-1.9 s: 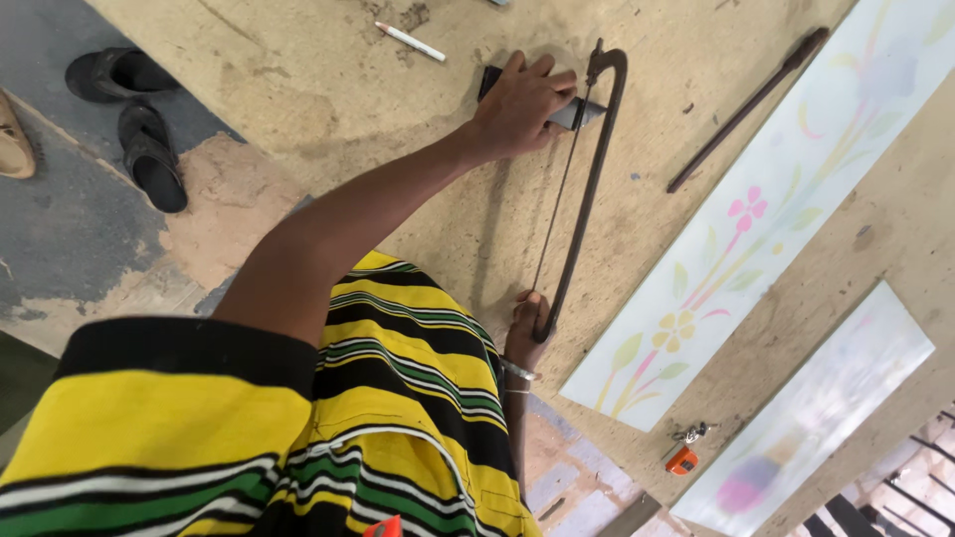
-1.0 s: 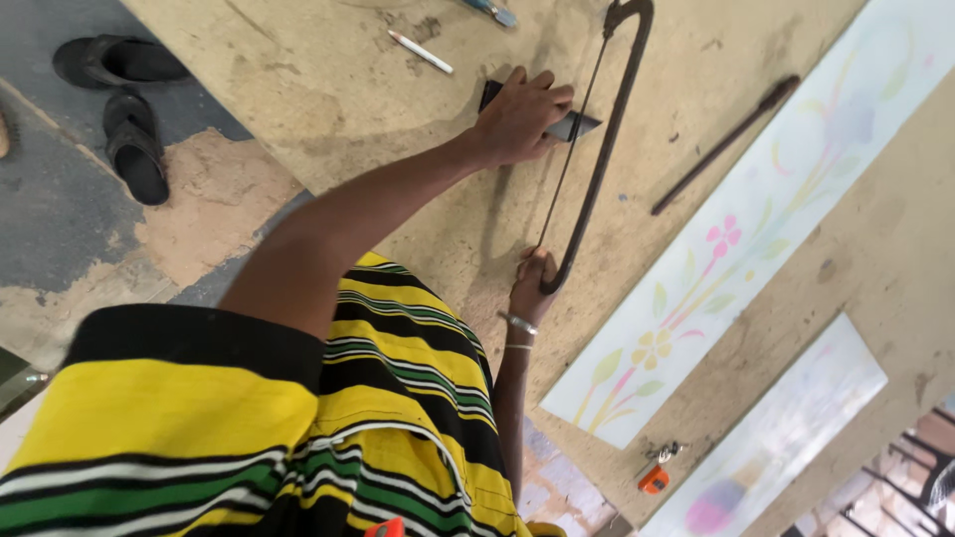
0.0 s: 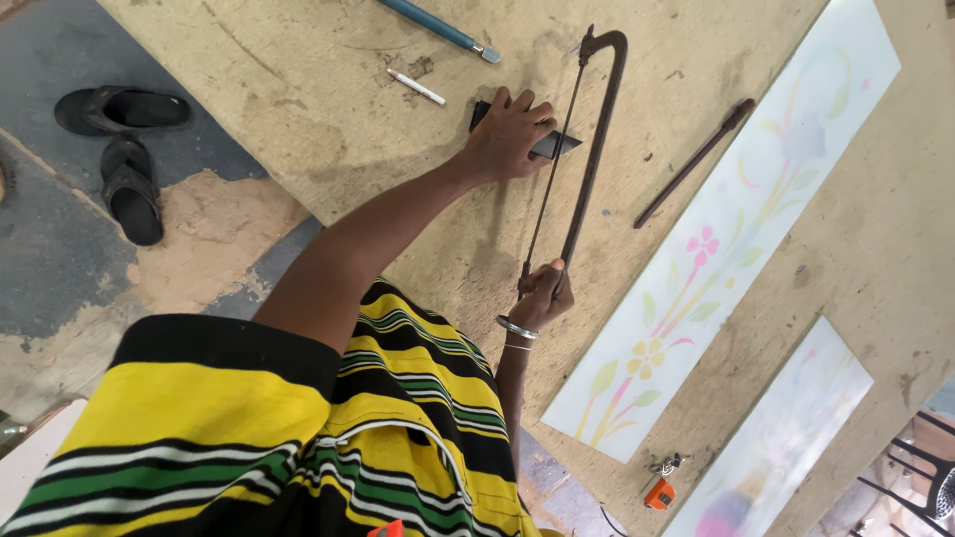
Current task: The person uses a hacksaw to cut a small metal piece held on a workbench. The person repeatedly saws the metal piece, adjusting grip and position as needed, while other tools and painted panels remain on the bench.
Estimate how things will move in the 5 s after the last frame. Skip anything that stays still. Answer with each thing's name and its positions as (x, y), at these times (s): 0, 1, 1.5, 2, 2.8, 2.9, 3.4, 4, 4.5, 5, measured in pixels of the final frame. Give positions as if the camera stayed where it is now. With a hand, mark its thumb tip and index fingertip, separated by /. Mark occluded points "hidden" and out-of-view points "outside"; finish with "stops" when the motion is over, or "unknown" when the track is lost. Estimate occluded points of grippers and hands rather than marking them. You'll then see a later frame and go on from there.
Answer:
dark metal hacksaw: (592, 161) (574, 193) (542, 190) (548, 189) (554, 197) (558, 207) (568, 179) (574, 178) (568, 188) (565, 198)
small black metal piece with angled tip: (522, 130) (516, 141) (492, 131) (490, 130) (500, 131) (502, 129) (513, 119) (521, 114) stops
left hand: (545, 163)/(548, 127) (532, 167)/(539, 141) (495, 126)/(485, 120) (499, 127)/(489, 125) (518, 135)/(515, 128) (523, 134)/(519, 123) (543, 119)/(535, 110) (555, 121)/(551, 106) (552, 108)/(544, 97) (553, 113)/(546, 97)
right hand: (563, 262)/(534, 279) (554, 309)/(534, 329) (503, 284)/(494, 305) (517, 286)/(505, 310) (519, 291)/(509, 295) (520, 295)/(513, 287) (531, 268)/(549, 254) (530, 269)/(545, 250) (523, 281)/(537, 264) (528, 291)/(537, 275)

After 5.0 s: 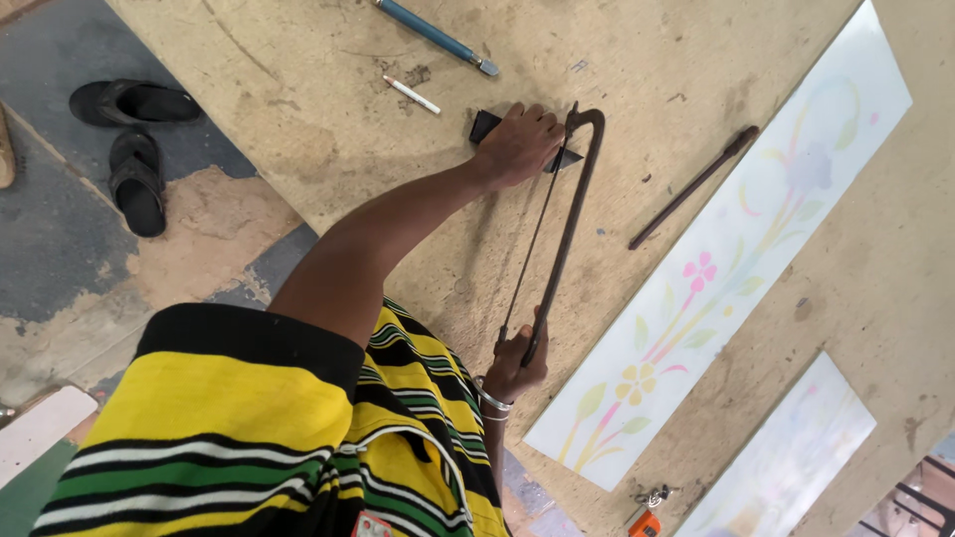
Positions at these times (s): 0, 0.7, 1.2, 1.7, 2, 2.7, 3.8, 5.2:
dark metal hacksaw: (570, 233) (616, 191) (612, 145) (606, 141) (594, 173) (585, 211) (572, 239) (580, 244)
right hand: (531, 326)/(540, 309) (581, 296)/(594, 280) (580, 249)/(594, 234) (574, 243)/(591, 229) (550, 277)/(562, 263) (553, 321)/(563, 307) (536, 339)/(547, 326) (547, 340)/(547, 330)

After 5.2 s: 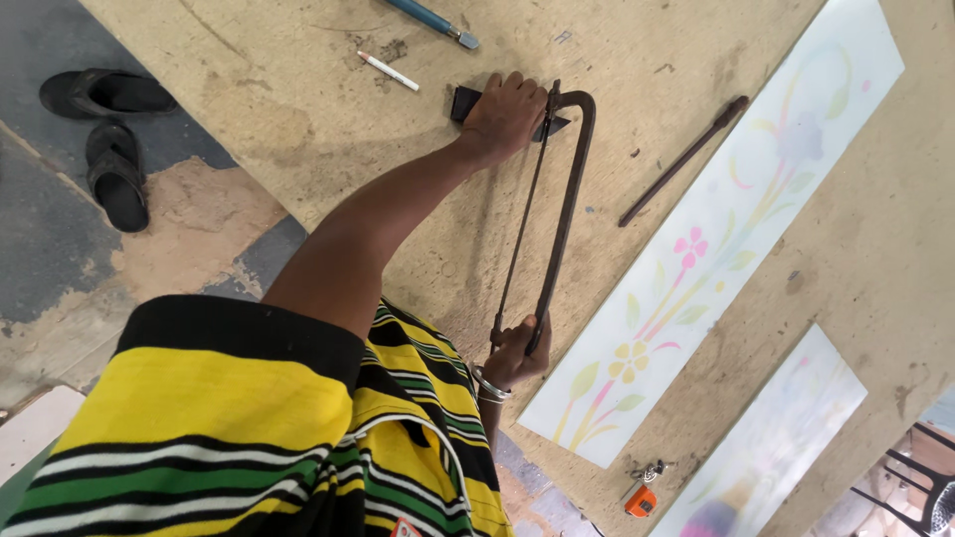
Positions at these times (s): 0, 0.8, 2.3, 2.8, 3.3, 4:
dark metal hacksaw: (566, 218) (673, 203) (635, 182) (641, 185) (630, 120) (610, 110)
small black metal piece with angled tip: (507, 115) (511, 127) (514, 141) stops
left hand: (542, 114)/(531, 96) (542, 127)/(537, 107) (526, 171)/(529, 145) (530, 168)/(531, 147) stops
right hand: (535, 317)/(535, 306) (624, 309)/(640, 295) (580, 263)/(580, 246) (552, 258)/(552, 244) (546, 222)/(547, 205) (535, 211)/(534, 196)

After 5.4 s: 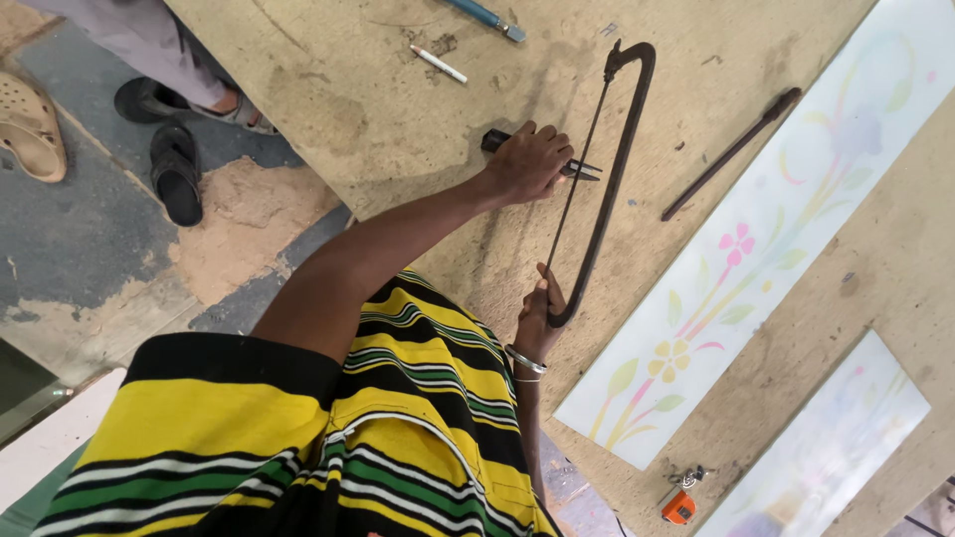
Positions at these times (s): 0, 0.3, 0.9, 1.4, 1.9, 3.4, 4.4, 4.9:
dark metal hacksaw: (613, 182) (654, 181) (641, 117) (640, 119) (632, 122) (651, 134) (625, 153) (631, 201)
right hand: (543, 281)/(543, 267) (559, 276)/(560, 259) (567, 218)/(565, 203) (567, 214)/(565, 200) (567, 212)/(566, 200) (569, 218)/(571, 201) (558, 236)/(559, 220) (532, 303)/(535, 282)

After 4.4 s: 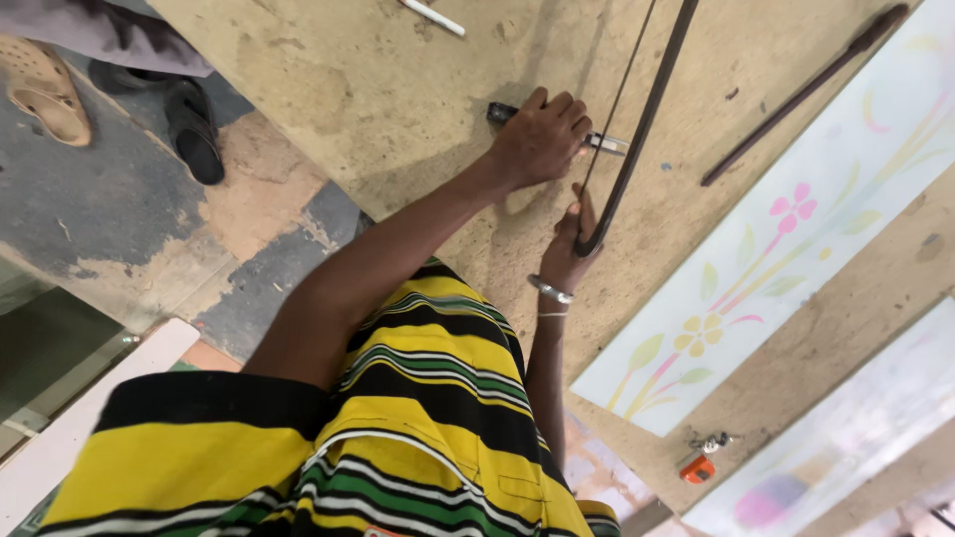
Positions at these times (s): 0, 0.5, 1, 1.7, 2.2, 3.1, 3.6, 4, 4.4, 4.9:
dark metal hacksaw: (651, 110) (656, 166) (708, 139) (659, 117) (661, 123) (617, 182) (647, 121) (621, 177) (630, 172) (617, 203)
small black metal piece with angled tip: (557, 130) (554, 130) (556, 134) (555, 138) (558, 140) (551, 145) stops
left hand: (579, 141)/(573, 125) (572, 154)/(577, 127) (569, 147)/(577, 131) (578, 151)/(579, 132) (574, 150)/(579, 132) (571, 167)/(577, 144) stops
right hand: (573, 205)/(575, 187) (545, 276)/(549, 254) (582, 238)/(588, 219) (581, 206)/(586, 188) (578, 207)/(584, 188) (542, 290)/(543, 274) (576, 208)/(576, 188) (545, 287)/(548, 270) (548, 280)/(549, 261) (542, 307)/(544, 289)

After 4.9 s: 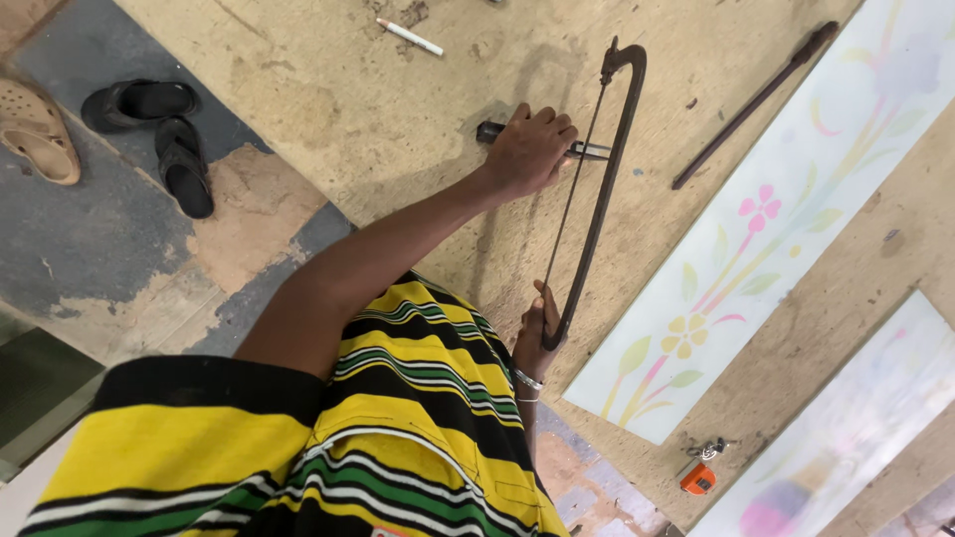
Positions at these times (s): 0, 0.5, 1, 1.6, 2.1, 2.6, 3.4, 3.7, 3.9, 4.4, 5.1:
dark metal hacksaw: (606, 194) (615, 188) (612, 199) (613, 176) (618, 204) (685, 124) (647, 101) (636, 105) (628, 110) (621, 153) (704, 183)
small black metal piece with angled tip: (543, 143) (540, 138) (542, 140) (547, 136) (543, 136) (546, 138) (547, 139) (546, 141) (546, 142) (537, 153) (545, 180)
left hand: (560, 159)/(563, 133) (559, 155)/(562, 131) (558, 151)/(561, 132) (568, 145)/(565, 129) (560, 157)/(559, 134) (566, 159)/(566, 133) (564, 161)/(567, 138) (564, 156)/(567, 138) (566, 156)/(568, 139) (568, 167)/(567, 163) (563, 193)/(560, 176)
right hand: (539, 299)/(540, 282) (551, 298)/(548, 280) (543, 303)/(543, 287) (549, 285)/(550, 270) (550, 309)/(549, 293) (580, 240)/(585, 221) (572, 204)/(574, 188) (573, 204)/(575, 190) (565, 220)/(569, 203) (562, 263)/(565, 246) (588, 287)/(590, 263)

